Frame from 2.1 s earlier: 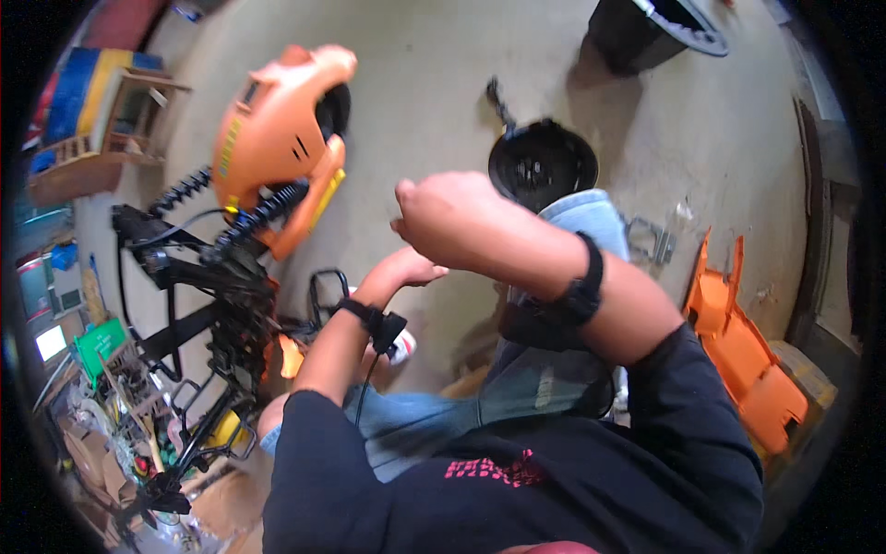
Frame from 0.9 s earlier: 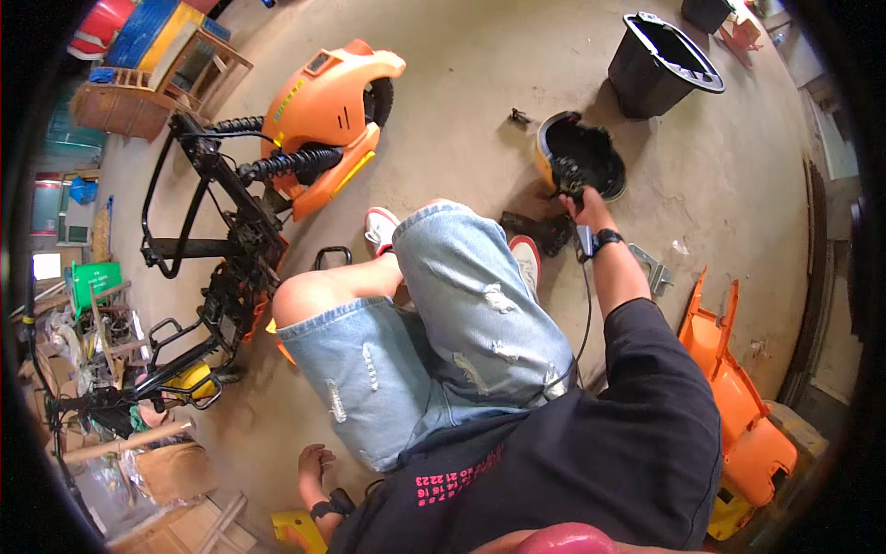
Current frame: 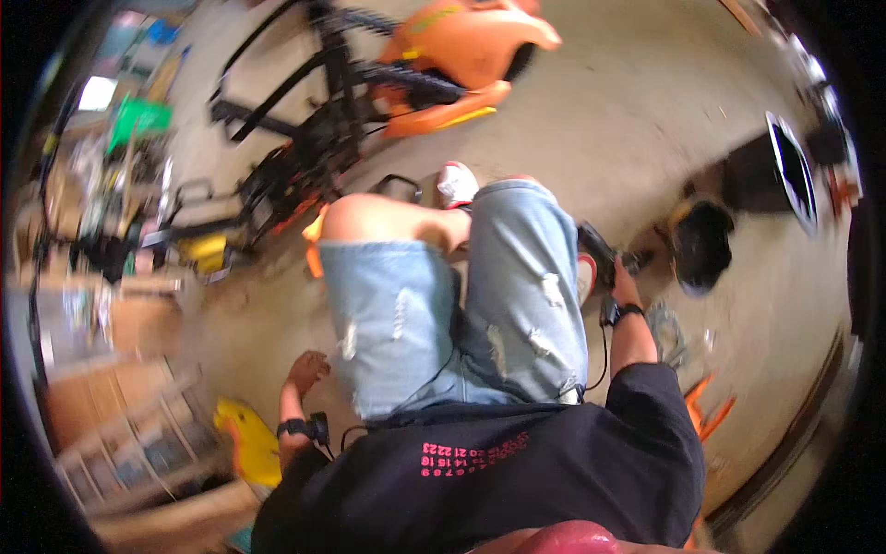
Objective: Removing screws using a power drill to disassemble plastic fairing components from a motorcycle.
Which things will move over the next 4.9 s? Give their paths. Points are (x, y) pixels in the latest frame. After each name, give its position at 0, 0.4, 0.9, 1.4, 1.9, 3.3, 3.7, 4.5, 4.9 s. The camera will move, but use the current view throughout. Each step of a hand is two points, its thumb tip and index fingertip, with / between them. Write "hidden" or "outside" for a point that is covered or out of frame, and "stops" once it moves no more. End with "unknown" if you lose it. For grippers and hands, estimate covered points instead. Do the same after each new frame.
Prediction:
black cordless drill: (609, 258) (612, 264) (630, 243) (332, 254) (262, 161) (187, 127) (199, 169) (351, 199) (426, 200)
yellow utility knife: hidden hidden hidden hidden hidden (507, 131) (508, 186) (623, 157) (632, 200)
metal screwdriver bit: hidden hidden hidden hidden hidden (437, 63) (427, 58) (438, 74) (424, 92)
left hand: (318, 360)/(321, 361) (341, 388)/(342, 383) (289, 265)/(301, 262) (431, 81)/(459, 88) (413, 107)/(416, 115) (470, 102)/(467, 108) (462, 101)/(460, 115) (485, 118)/(476, 128) (472, 140)/(469, 144)
right hand: (607, 268)/(614, 264) (627, 230)/(621, 236) (705, 177)/(695, 168) (450, 193)/(487, 157) (511, 122)/(508, 128) (511, 120)/(505, 127) (519, 153)/(514, 161) (617, 162)/(630, 171) (635, 194)/(651, 198)

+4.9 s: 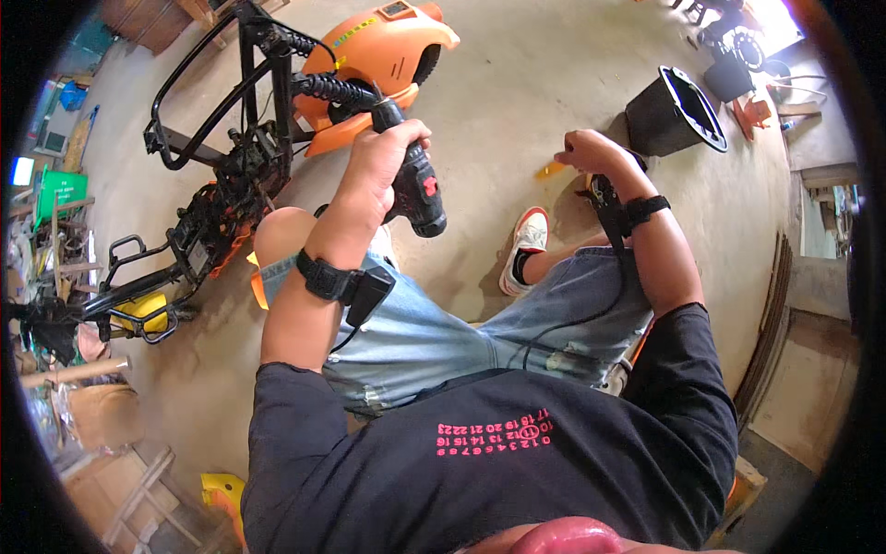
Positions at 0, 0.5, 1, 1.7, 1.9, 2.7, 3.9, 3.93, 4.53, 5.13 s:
black cordless drill: (413, 177) (420, 177) (449, 162) (469, 150) (473, 147) (461, 143) (510, 104) (509, 105) (486, 112) (486, 131)
yellow utility knife: (551, 169) (538, 160) hidden hidden hidden (534, 162) stops
black metal loop bracket: hidden hidden hidden hidden hidden hidden (328, 227) (329, 226) (323, 268) (296, 263)
small orange plastic cover: (256, 281) (256, 281) (256, 281) (256, 281) (256, 281) (256, 281) (256, 281) (256, 281) (262, 305) (244, 306)
metal screwdriver bit: (375, 90) (370, 94) (365, 99) (329, 115) (313, 123) hidden (437, 52) (437, 54) (422, 71) (409, 88)
left hand: (424, 128)/(420, 134) (436, 129)/(431, 139) (405, 92)/(414, 105) (361, 105)/(406, 101) (341, 95)/(389, 82) (324, 90)/(369, 73) (307, 243)/(323, 245) (307, 243)/(322, 246) (291, 275)/(297, 282) (271, 289)/(280, 288)
right hand: (560, 158)/(574, 159) (551, 170)/(549, 160) (495, 251)/(454, 159) (478, 196)/(441, 151) (504, 174)/(427, 156) (476, 170)/(438, 171) (532, 87)/(487, 81) (531, 88)/(486, 82) (496, 90)/(458, 87) (497, 107)/(460, 111)

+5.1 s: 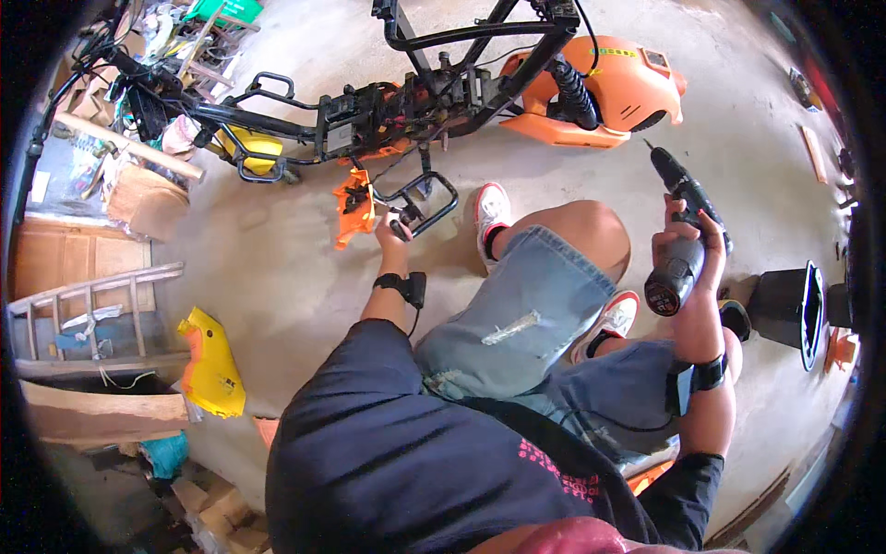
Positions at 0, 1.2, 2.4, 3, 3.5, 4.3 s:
black cordless drill: (682, 229) (667, 240) (648, 223) (652, 203) (625, 202) (626, 190)
small orange plastic cover: (354, 208) (359, 224) (361, 214) (366, 221) (370, 241) (345, 226)
metal screwdriver bit: (648, 144) (641, 167) hidden hidden hidden hidden
left hand: (389, 211)/(397, 216) (396, 233)/(406, 238) (371, 248)/(381, 244) (397, 264)/(398, 264) (346, 210)/(358, 211) (592, 142)/(599, 165)
right hand: (705, 218)/(672, 195) (680, 228)/(660, 219) (658, 203)/(643, 198) (661, 183)/(643, 175) (628, 181)/(613, 174) (618, 194)/(605, 183)

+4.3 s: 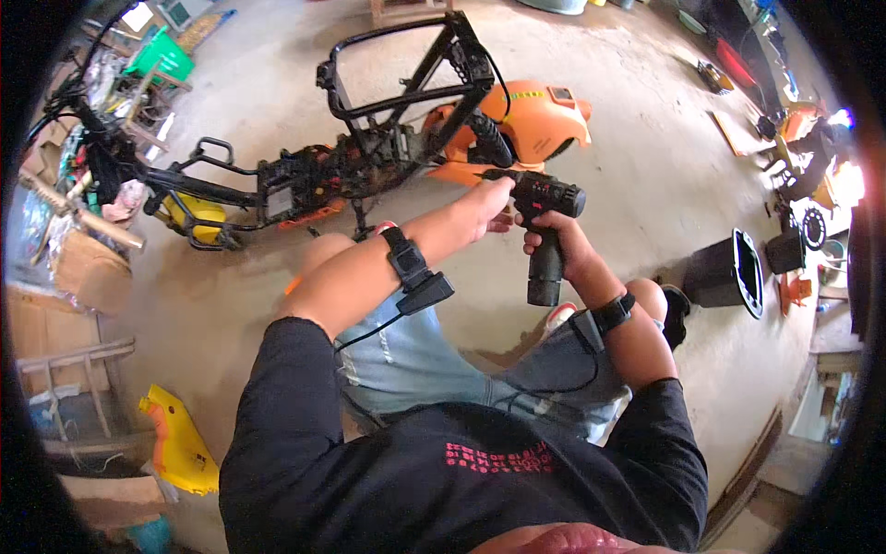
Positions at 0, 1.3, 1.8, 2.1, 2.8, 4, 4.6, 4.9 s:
black cordless drill: (544, 215) (479, 250) (491, 236) (487, 233) (482, 237) (478, 233) stops
left hand: (509, 180)/(518, 198) (490, 221)/(482, 229) (495, 228)/(487, 237) (492, 223)/(487, 230) (486, 207)/(473, 214) (480, 211)/(479, 223) (479, 212)/(472, 229) (481, 213)/(472, 231)
right hand: (537, 220)/(525, 212) (498, 263)/(496, 232) (505, 252)/(503, 228) (506, 251)/(505, 230) (498, 244)/(497, 216) (496, 241)/(495, 213) stops

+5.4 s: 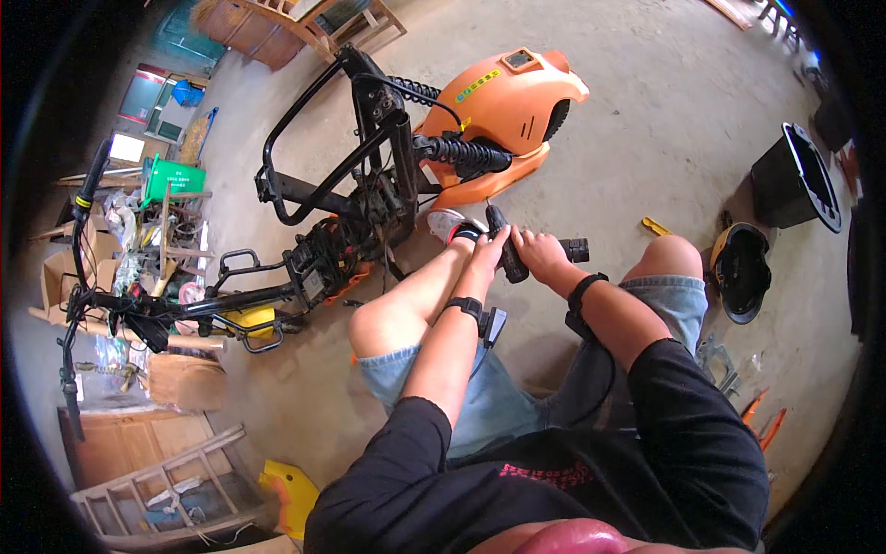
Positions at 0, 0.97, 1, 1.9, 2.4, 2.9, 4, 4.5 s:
black cordless drill: (509, 249) (509, 247) (509, 248) (515, 246) (514, 245) (519, 238) (596, 304) (586, 265)
metal screwdriver bit: (489, 199) (488, 200) (488, 200) hidden hidden (481, 168) (476, 202) (479, 181)
left hand: (506, 224)/(503, 232) (504, 223)/(513, 238) (504, 223)/(513, 238) (508, 219)/(511, 238) (507, 219)/(510, 234) (522, 226)/(509, 214) (535, 189)/(541, 203) (509, 159)/(527, 176)
right hand: (529, 253)/(517, 226) (531, 254)/(514, 224) (531, 253)/(514, 224) (532, 248)/(518, 221) (531, 247)/(518, 223) (540, 248)/(527, 212) (617, 282)/(553, 277) (604, 253)/(552, 248)

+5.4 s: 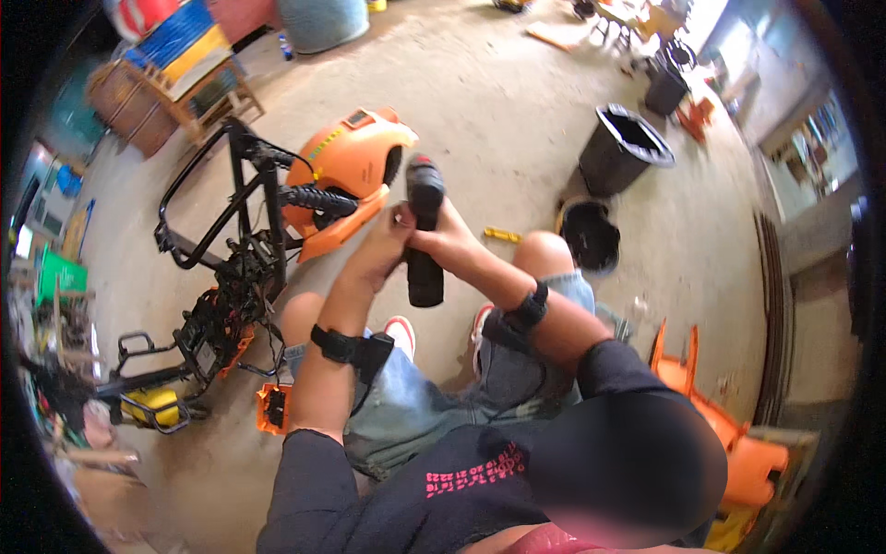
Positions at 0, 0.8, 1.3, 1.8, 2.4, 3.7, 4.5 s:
black cordless drill: (425, 222) (387, 189) (397, 203) (387, 203) (392, 206) (425, 206) (421, 207)
left hand: (409, 203)/(426, 212) (391, 211)/(413, 177) (395, 207)/(431, 161) (403, 206)/(420, 172) (404, 201)/(416, 186) (433, 194)/(437, 188) (429, 193)/(433, 186)
right hand: (408, 238)/(406, 195) (435, 191)/(423, 166) (442, 228)/(427, 199) (574, 162)/(565, 163) (591, 264)/(585, 266) (652, 432)/(689, 444) (620, 217)/(627, 230)

